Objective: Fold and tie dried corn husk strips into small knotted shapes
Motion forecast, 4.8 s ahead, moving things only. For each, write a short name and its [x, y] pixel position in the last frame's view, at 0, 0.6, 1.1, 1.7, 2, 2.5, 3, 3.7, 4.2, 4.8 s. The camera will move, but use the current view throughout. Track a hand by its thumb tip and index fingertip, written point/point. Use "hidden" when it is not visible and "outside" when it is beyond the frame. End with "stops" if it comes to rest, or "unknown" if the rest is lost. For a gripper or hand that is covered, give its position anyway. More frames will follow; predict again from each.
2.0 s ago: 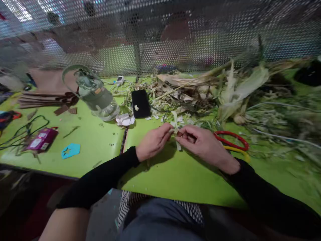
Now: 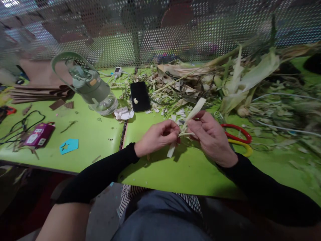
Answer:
pale corn husk strips: [183, 129] [184, 129] [179, 125] [177, 122] [177, 125] [177, 124] [181, 132] [179, 125] [174, 123] [178, 125]
left hand: [179, 132]/[177, 133] [183, 129]/[178, 131] [186, 129]/[178, 129] [179, 123]/[175, 122] [179, 127]/[176, 124] [177, 126]/[176, 124] [180, 135]/[182, 134] [181, 125]/[178, 126] [179, 115]/[171, 122] [180, 122]/[175, 126]
right hand: [185, 119]/[187, 122] [186, 118]/[186, 121] [180, 120]/[181, 120] [172, 131]/[176, 130] [175, 130]/[178, 133] [174, 131]/[183, 136] [178, 123]/[181, 128] [177, 121]/[179, 126] [173, 127]/[177, 129] [178, 132]/[180, 135]

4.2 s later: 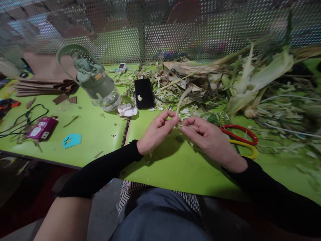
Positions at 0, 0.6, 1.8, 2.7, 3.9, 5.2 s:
pale corn husk strips: [179, 122] [183, 123] [183, 125] stops
left hand: [185, 113]/[176, 121] [186, 121]/[180, 125] [184, 125]/[180, 125] [179, 122]/[183, 122] [181, 124]/[178, 123] [182, 127]/[178, 130]
right hand: [178, 125]/[182, 128] [183, 130]/[185, 134] [182, 126]/[184, 130] [184, 124]/[183, 121] [182, 126]/[180, 125] [182, 123]/[182, 123]

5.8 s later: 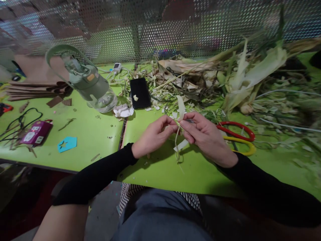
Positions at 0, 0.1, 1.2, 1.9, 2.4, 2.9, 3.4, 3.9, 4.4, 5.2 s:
left hand: [177, 125]/[174, 128] [177, 124]/[174, 126] [176, 122]/[177, 122] [180, 127]/[178, 130] [180, 124]/[173, 126] [181, 128]/[174, 129] [175, 129]/[174, 131] [174, 132]/[171, 134] [178, 126]/[174, 127] [173, 122]/[167, 125]
right hand: [177, 120]/[179, 122] [176, 122]/[178, 123] [173, 130]/[180, 132] [172, 132]/[184, 140] [179, 126]/[181, 128] [178, 120]/[176, 121] [174, 123]/[178, 119] [173, 124]/[181, 127] [175, 122]/[179, 127] [176, 120]/[176, 121]

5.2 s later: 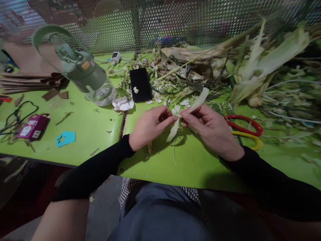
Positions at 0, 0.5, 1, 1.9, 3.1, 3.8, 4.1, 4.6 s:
pale corn husk strips: [180, 117] [180, 117] [179, 117] [185, 121] [182, 118] [182, 118] [181, 118] [172, 113]
left hand: [176, 116]/[169, 119] [183, 117]/[176, 119] [178, 123]/[175, 124] [196, 131]/[177, 131] [183, 119]/[182, 118] [192, 124]/[181, 121] [185, 122]/[181, 124] [174, 112]/[179, 111]
right hand: [180, 113]/[180, 115] [180, 117]/[180, 116] [176, 120]/[177, 118] [181, 114]/[186, 121] [179, 118]/[177, 122] [185, 117]/[187, 116] [185, 116]/[189, 114] [181, 122]/[172, 123]

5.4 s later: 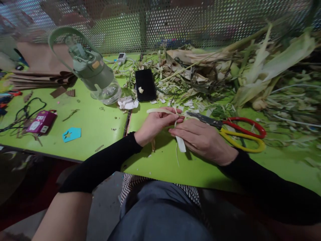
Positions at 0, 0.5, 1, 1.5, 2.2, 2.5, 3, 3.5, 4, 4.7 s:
left hand: [180, 114]/[180, 113] [183, 121]/[182, 119] [176, 112]/[172, 112] [188, 127]/[184, 128] [188, 120]/[182, 124] [183, 118]/[182, 122] [193, 127]/[183, 130] [181, 115]/[179, 121] [189, 119]/[180, 126] [197, 129]/[186, 131]
right hand: [177, 133]/[166, 134] [185, 115]/[182, 115] [178, 124]/[180, 127] [183, 118]/[186, 117] [183, 114]/[185, 109] [183, 114]/[183, 115] [179, 119]/[178, 117] [182, 114]/[186, 117] [183, 119]/[177, 118] [182, 121]/[180, 122]

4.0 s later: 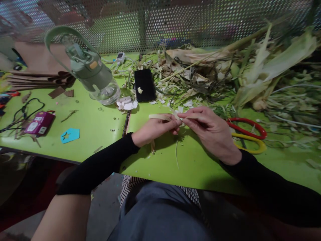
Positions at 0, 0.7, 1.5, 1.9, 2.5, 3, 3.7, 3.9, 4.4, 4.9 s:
pale corn husk strips: [179, 118] [179, 121] [178, 124] [180, 121] [181, 125] [183, 126] [182, 127] [183, 120] [180, 119] [199, 122]
left hand: [188, 120]/[180, 127] [197, 130]/[186, 132] [183, 131]/[183, 133] [187, 122]/[183, 125] [182, 129]/[183, 123] [190, 130]/[186, 127] [185, 128]/[182, 126] [181, 123]/[183, 119] [185, 129]/[182, 115] [178, 130]/[184, 124]
right hand: [182, 120]/[176, 119] [182, 122]/[180, 123] [177, 123]/[177, 123] [184, 119]/[186, 121] [185, 124]/[183, 125] [187, 123]/[189, 127] [183, 128]/[184, 128] [183, 123]/[184, 116] [177, 125]/[178, 123] [205, 101]/[199, 109]

